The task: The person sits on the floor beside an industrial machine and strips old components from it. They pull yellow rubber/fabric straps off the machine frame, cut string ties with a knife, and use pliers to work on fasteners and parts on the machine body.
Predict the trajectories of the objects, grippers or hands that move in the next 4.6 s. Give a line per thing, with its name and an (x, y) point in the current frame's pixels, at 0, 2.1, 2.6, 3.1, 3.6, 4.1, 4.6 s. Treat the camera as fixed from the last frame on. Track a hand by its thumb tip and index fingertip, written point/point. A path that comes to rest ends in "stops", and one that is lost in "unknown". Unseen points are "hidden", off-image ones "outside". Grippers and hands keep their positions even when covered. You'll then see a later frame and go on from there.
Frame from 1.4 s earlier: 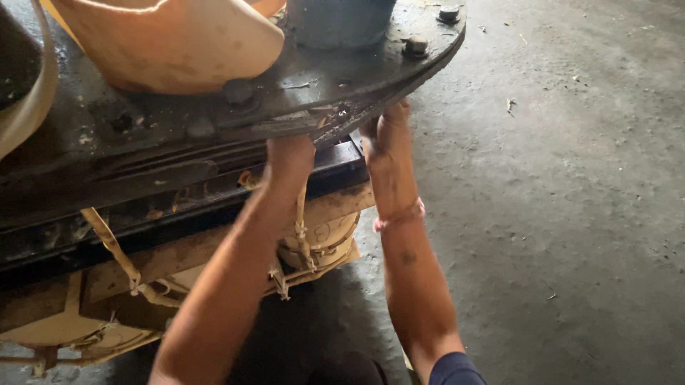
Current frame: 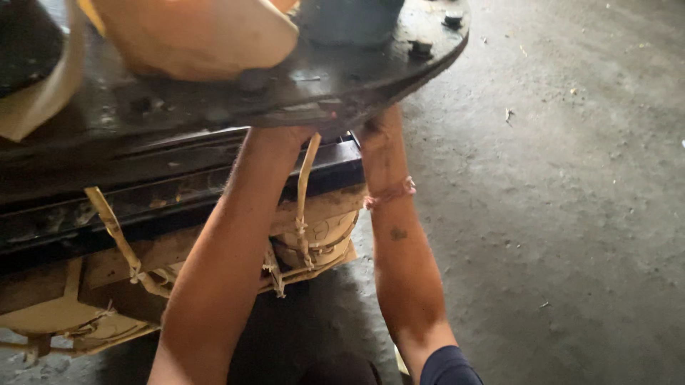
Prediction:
black rubber gasket strip: (362, 114) hidden (353, 117) (363, 114) (364, 107) (384, 109) (391, 109)
right hand: (379, 67)/(364, 60) (398, 368)/(407, 361) (381, 213)/(416, 175) (370, 121)/(382, 99) (398, 90)/(416, 72) (388, 94)/(386, 91) (398, 88)/(406, 72)

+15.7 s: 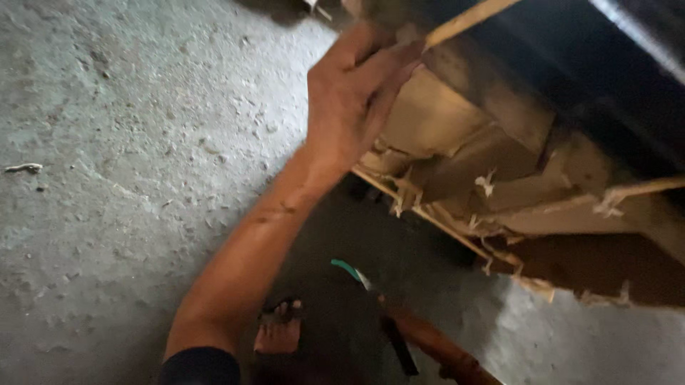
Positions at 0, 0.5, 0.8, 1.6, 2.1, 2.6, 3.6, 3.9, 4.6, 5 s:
knife with dark handle: (383, 313) (418, 306) (430, 291) (511, 119) (446, 68) (430, 53) (437, 75) (446, 89) (430, 91) (435, 98)
white string tie: (410, 55) (410, 55) (410, 55) (410, 55) (419, 53) (418, 58) (416, 61) (413, 63) (402, 72) (407, 67)
left hand: (419, 71)/(418, 41) (421, 41)/(394, 54) (416, 48)/(415, 87) (421, 55)/(428, 89) (418, 74)/(420, 89) (383, 94)/(391, 95) (410, 77)/(408, 83) (404, 81)/(408, 83) (401, 87)/(403, 88) (388, 90)/(382, 111)
right hand: (393, 291)/(391, 306) (407, 289)/(412, 290) (419, 300)/(422, 292) (515, 156)/(556, 117) (466, 108)/(523, 58) (464, 102)/(524, 74) (451, 109)/(510, 90) (451, 114)/(509, 95) (443, 128)/(490, 112) (431, 146)/(476, 127)

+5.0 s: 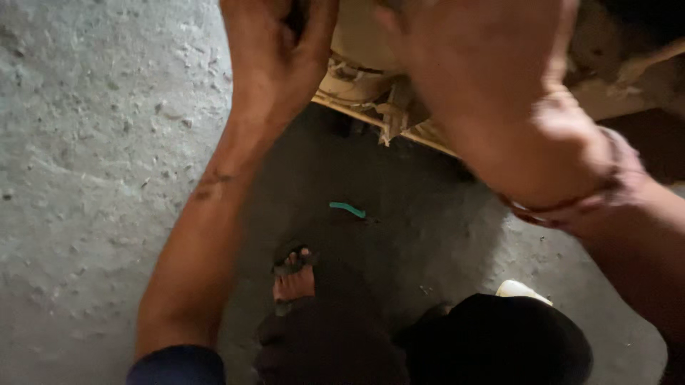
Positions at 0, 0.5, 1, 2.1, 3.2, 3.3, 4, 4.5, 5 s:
knife with dark handle: outside outside outside outside (504, 87) (496, 94) (467, 77) outside outside
left hand: outside/(331, 12) outside outside outside outside outside outside outside outside
right hand: (400, 46)/(451, 8) (427, 47)/(478, 4) outside (415, 16)/outside (492, 133)/(520, 147) (485, 137)/(511, 150) (470, 131)/(495, 99) (460, 56)/(520, 2) (449, 35)/outside

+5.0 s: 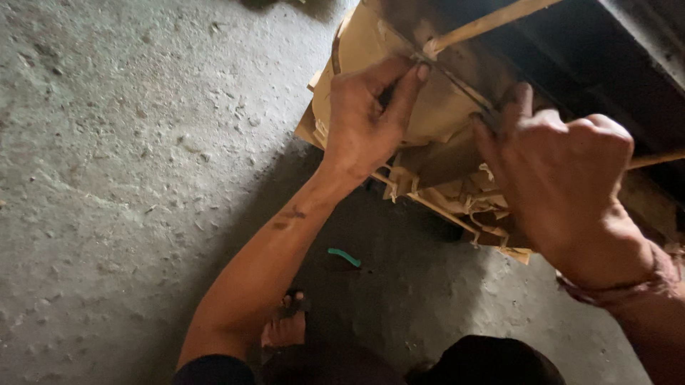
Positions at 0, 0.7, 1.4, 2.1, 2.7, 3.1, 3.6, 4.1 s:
knife with dark handle: (473, 96) (438, 216) (418, 285) (415, 284) (418, 275) (418, 274) (424, 282) (434, 293)
white string tie: (427, 52) (246, 145) hidden hidden hidden hidden hidden hidden
left hand: (421, 68)/(419, 81) (247, 156)/(240, 149) (357, 137)/(333, 100) (353, 132)/(339, 105) (359, 130)/(352, 103) (360, 135)/(341, 94) (506, 142)/(520, 120) (551, 107)/(556, 83)
right hand: (472, 133)/(527, 105) (413, 277)/(425, 264) (427, 301)/(431, 298) (425, 303)/(424, 293) (422, 292)/(422, 283) (418, 287)/(413, 273) (426, 297)/(427, 290) (431, 314)/(440, 301)

